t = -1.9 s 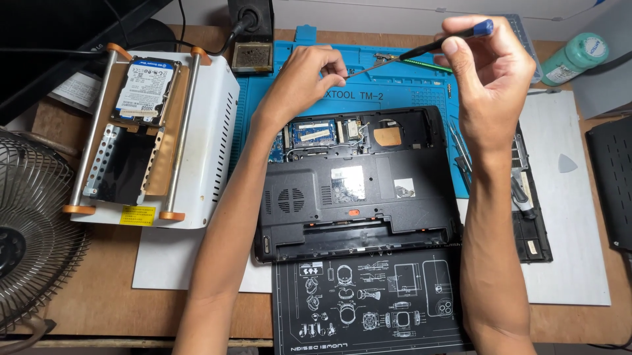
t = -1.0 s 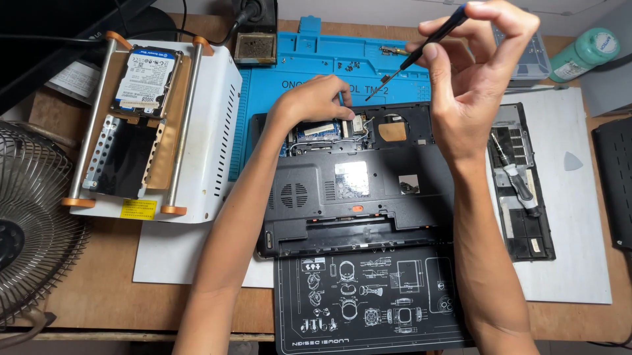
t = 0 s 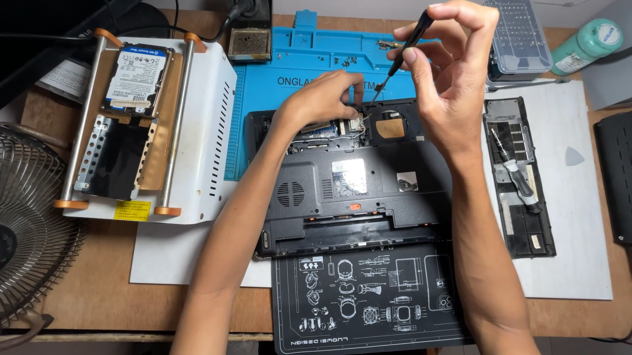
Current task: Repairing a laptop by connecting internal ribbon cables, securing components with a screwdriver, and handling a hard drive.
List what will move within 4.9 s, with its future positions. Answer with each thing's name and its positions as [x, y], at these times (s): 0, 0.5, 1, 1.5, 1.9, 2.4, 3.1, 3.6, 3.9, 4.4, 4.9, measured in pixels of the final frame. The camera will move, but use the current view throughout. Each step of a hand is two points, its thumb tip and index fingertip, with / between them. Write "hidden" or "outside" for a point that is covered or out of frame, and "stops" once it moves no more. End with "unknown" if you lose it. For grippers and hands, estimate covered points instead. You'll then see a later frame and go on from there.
black precision screwdriver with blue cap: [401, 58] [417, 53] [402, 60] [391, 65] [392, 72] [394, 72] [399, 63] [436, 66] [420, 118] [414, 123] [412, 121]
right hand: [410, 47]/[436, 19] [428, 39]/[460, 13] [414, 47]/[440, 20] [400, 52]/[424, 25] [387, 53]/[424, 36] [390, 52]/[422, 38] [407, 47]/[436, 18] [429, 64]/[418, 33] [377, 123]/[375, 111] [365, 130]/[370, 117] [364, 133]/[369, 116]

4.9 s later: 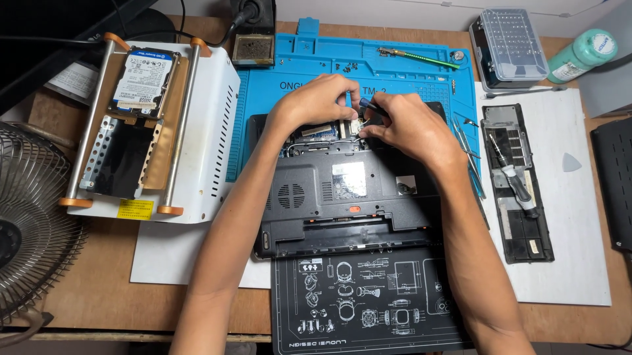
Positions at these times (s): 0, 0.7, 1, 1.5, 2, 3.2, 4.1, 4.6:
left hand: [354, 118]/[354, 111] [349, 130]/[346, 128] [348, 132]/[350, 130] [354, 137]/[351, 139] [355, 138]/[352, 142] [356, 144]/[357, 137] stops
right hand: [366, 136]/[371, 120] [366, 136]/[363, 132] [370, 134]/[366, 132] [371, 132]/[365, 126] [373, 132]/[368, 126] [384, 132]/[380, 137] [376, 134]/[377, 138] [377, 135]/[380, 141]

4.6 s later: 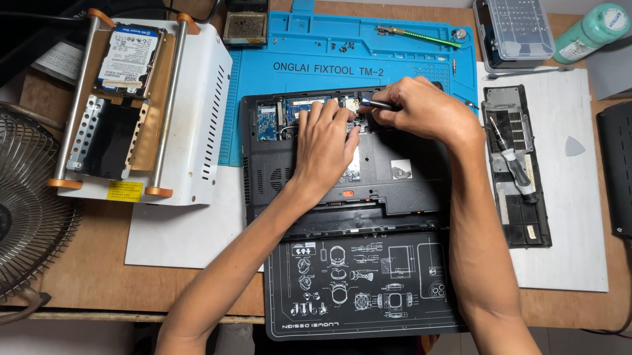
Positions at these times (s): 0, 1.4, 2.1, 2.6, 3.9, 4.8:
black precision screwdriver with blue cap: [416, 113] [409, 119] [531, 123] [517, 122] [423, 68] [418, 71]
metal tweezers: [466, 129] [466, 129] [466, 129] [466, 129] [416, 50] [411, 62]
left hand: [355, 128]/[352, 122] [350, 128]/[349, 125] [354, 121]/[352, 123] [350, 116]/[349, 109] [349, 118]/[345, 106] [349, 118]/[351, 103]
right hand: [372, 116]/[375, 123] [371, 120]/[371, 117] [473, 119]/[489, 123] [464, 118]/[479, 117] [395, 55]/[400, 62] [389, 67]/[403, 64]

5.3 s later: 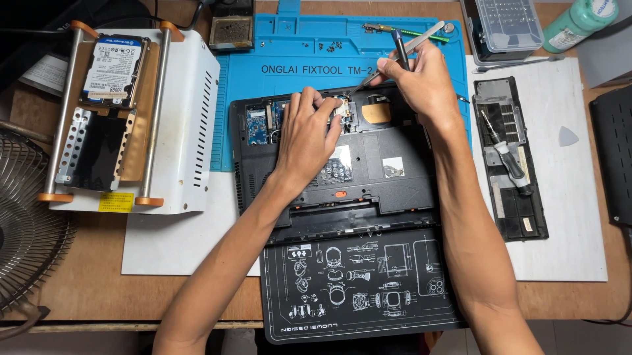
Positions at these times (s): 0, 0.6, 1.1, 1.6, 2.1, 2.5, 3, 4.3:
black precision screwdriver with blue cap: [406, 64] [412, 61] [404, 64] [420, 57] [419, 59] [410, 63] [410, 63] [400, 65]
metal tweezers: [400, 55] [406, 53] [398, 56] [418, 45] [420, 47] [404, 54] [403, 56] [396, 56]
left hand: [338, 117]/[339, 103] [338, 117]/[338, 103] [337, 115]/[334, 107] [342, 93]/[340, 94] [343, 90]/[342, 95] [344, 101]/[344, 102] [346, 103]/[343, 105] [327, 105]/[340, 105]
right hand: [378, 61]/[390, 58] [385, 57]/[398, 52] [378, 58]/[389, 51] [394, 50]/[410, 44] [392, 53]/[409, 49] [384, 56]/[398, 53] [386, 57]/[397, 49] [375, 62]/[392, 55]

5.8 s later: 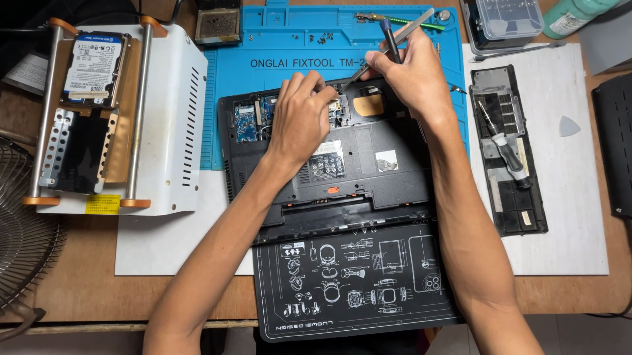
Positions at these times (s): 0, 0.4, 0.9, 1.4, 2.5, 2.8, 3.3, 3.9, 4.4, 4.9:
black precision screwdriver with blue cap: [395, 56] [396, 57] [392, 55] [393, 56] [391, 56] [419, 42] [405, 54] [398, 59] stops
metal tweezers: [389, 47] [390, 48] [388, 48] [386, 48] [384, 48] [412, 32] [396, 47] [390, 51] stops
right hand: [369, 54]/[384, 47] [370, 52]/[387, 45] [366, 54]/[384, 46] [364, 55]/[382, 47] [363, 55]/[379, 50] [389, 36]/[407, 35] [377, 50]/[384, 61] [368, 58]/[379, 56] stops

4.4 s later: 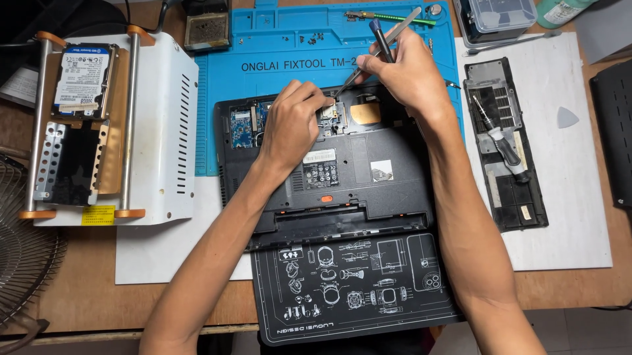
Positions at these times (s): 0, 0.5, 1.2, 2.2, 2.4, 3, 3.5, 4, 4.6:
black precision screwdriver with blue cap: [388, 55] [387, 56] [432, 26] [482, 30] [466, 52] [449, 66] [448, 38] outside [347, 27]
metal tweezers: [379, 50] [379, 50] [414, 23] [459, 58] [435, 51] [422, 70] [417, 73] [417, 73] hidden
left hand: [317, 102]/[329, 103] [313, 108]/[331, 104] [308, 106]/[328, 108] [320, 108]/[329, 108] [320, 108]/[329, 108] [298, 105]/[328, 109] [256, 84]/[273, 90] [265, 71]/[270, 63] [249, 59]/[257, 47]
right hand: [357, 57]/[368, 60] [357, 58]/[368, 59] [399, 18]/[401, 20] [452, 26]/[462, 46] [436, 61]/[445, 65] [435, 74]/[433, 76] [437, 38]/[444, 39] outside [348, 29]/[345, 20]

